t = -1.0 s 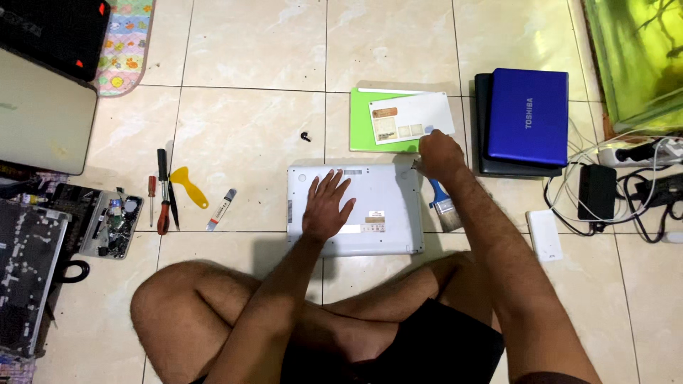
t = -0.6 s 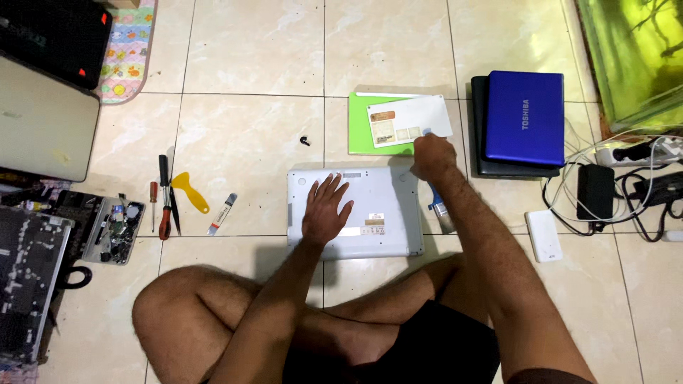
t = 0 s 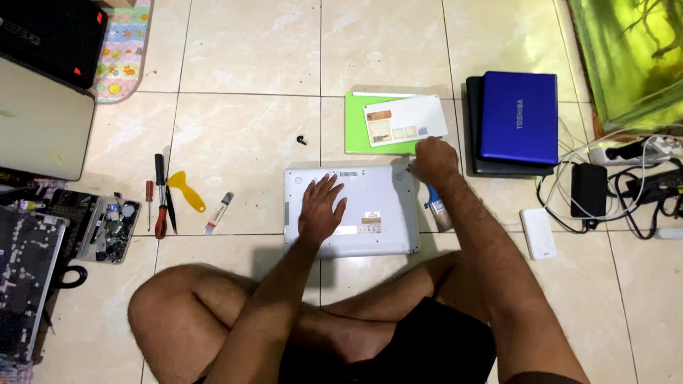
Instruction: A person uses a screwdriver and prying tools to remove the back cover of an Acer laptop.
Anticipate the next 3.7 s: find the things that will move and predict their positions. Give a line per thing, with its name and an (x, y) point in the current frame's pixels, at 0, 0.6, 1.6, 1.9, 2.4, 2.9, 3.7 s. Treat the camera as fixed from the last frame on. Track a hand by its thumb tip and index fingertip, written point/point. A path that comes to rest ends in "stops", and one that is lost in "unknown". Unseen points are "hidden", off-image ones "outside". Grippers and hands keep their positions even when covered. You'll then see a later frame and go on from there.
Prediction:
white ASUS laptop: (351, 210) (352, 212) (342, 195) (284, 174) (211, 158) (216, 119) (218, 107)
slim black and silver screwdriver: (413, 167) (426, 180) (424, 191) stops
left hand: (346, 199)/(343, 185) (313, 192)/(307, 178) (282, 177)/(269, 189) (244, 175)/(229, 173) (197, 183)/(203, 181) (192, 156)/(192, 163) (222, 156)/(185, 153)
right hand: (417, 162)/(424, 160) (437, 178)/(436, 175) (381, 191)/(401, 179) (319, 195)/(334, 173) (239, 207)/(220, 189) (320, 207)/(315, 181) (326, 215)/(322, 198)

